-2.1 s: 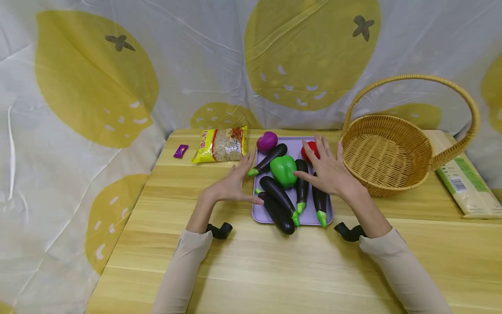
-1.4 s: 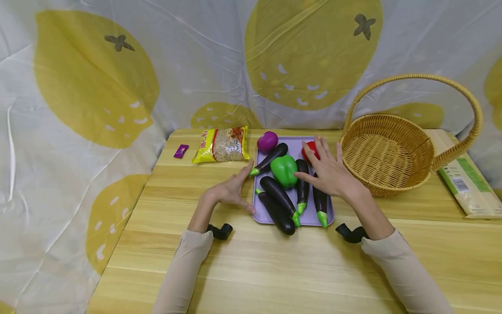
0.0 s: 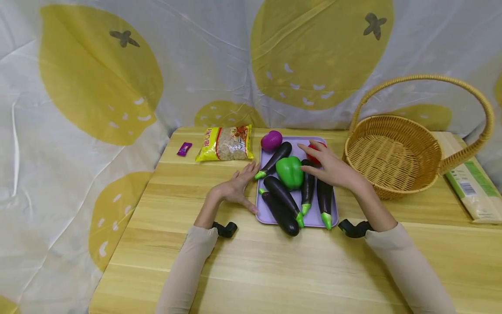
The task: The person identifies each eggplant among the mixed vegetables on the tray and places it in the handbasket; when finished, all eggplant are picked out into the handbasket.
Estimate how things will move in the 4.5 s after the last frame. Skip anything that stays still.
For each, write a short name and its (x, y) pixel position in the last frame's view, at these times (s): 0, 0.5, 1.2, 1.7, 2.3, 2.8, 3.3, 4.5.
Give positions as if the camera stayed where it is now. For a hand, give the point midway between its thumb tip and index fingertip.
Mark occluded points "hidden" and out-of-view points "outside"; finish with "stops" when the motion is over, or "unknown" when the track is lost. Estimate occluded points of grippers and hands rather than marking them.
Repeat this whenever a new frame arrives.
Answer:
dark purple eggplant: (325, 197) (325, 197) (325, 197) (323, 198) (346, 176) (390, 146) (397, 147) (394, 144)
right hand: (295, 157) (313, 167) (320, 179) (317, 181) (337, 159) (379, 132) (385, 137) (384, 134)

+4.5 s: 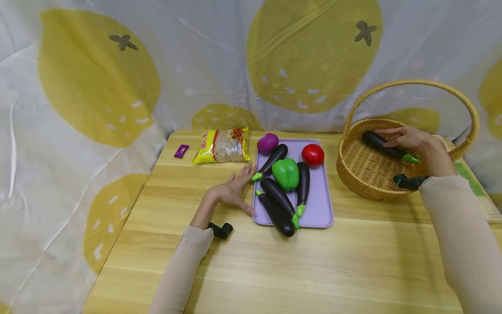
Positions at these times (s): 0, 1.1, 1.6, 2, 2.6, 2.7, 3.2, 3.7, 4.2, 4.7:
dark purple eggplant: (304, 187) (304, 187) (304, 187) (304, 187) (303, 187) (303, 187) (306, 188) (309, 188) (329, 171) (364, 145)
right hand: (377, 137) (357, 137) (310, 173) (302, 174) (298, 173) (298, 173) (301, 174) (305, 173) (326, 155) (361, 129)

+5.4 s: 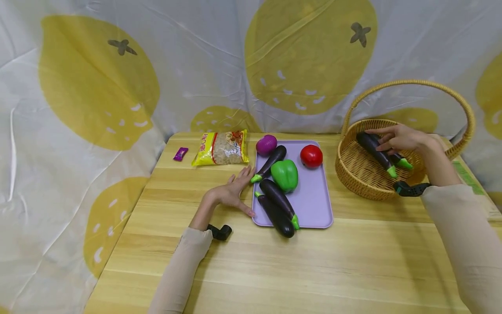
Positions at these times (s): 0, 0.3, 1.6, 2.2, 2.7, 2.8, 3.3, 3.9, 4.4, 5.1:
dark purple eggplant: (279, 200) (279, 200) (279, 200) (279, 200) (279, 200) (279, 200) (279, 200) (277, 198) (279, 201) (298, 182)
right hand: (370, 139) (366, 141) (363, 144) (365, 138) (323, 166) (311, 179) (279, 204) (275, 199) (278, 201) (298, 184)

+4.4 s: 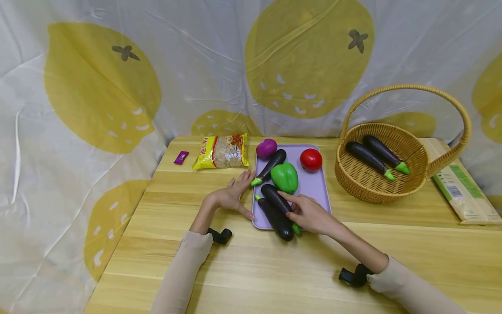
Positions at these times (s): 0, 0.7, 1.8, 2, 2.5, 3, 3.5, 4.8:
dark purple eggplant: (279, 203) (298, 184) (365, 155) (366, 159) (365, 161) (364, 164) stops
right hand: (278, 203) (297, 186) (367, 152) (367, 156) (365, 161) (366, 164) (366, 164) (319, 174)

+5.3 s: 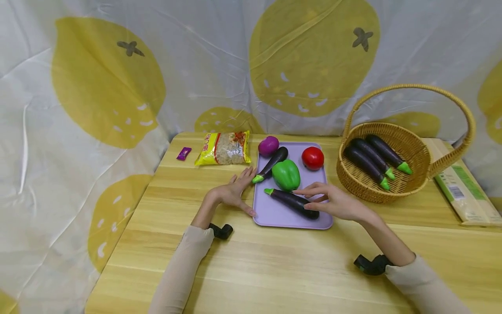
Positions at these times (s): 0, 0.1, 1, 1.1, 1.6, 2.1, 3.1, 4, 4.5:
dark purple eggplant: (293, 203) (293, 203) (295, 204) (296, 204) (318, 177) (342, 156) (365, 165) (370, 173) (367, 177)
right hand: (295, 201) (295, 202) (294, 204) (295, 204) (321, 178) (349, 156) (371, 162) (372, 169) (368, 176)

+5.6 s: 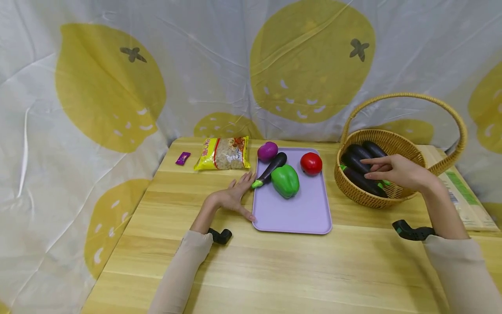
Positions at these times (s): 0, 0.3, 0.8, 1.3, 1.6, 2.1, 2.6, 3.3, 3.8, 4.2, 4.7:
dark purple eggplant: (272, 167) (272, 167) (272, 167) (267, 174) (268, 173) (269, 175) (273, 167) (302, 158) (341, 154) (367, 154) (374, 158)
right hand: (359, 170) (314, 169) (268, 175) (257, 179) (256, 180) (257, 185) (257, 173) (285, 155) (322, 143) (347, 139) (355, 145)

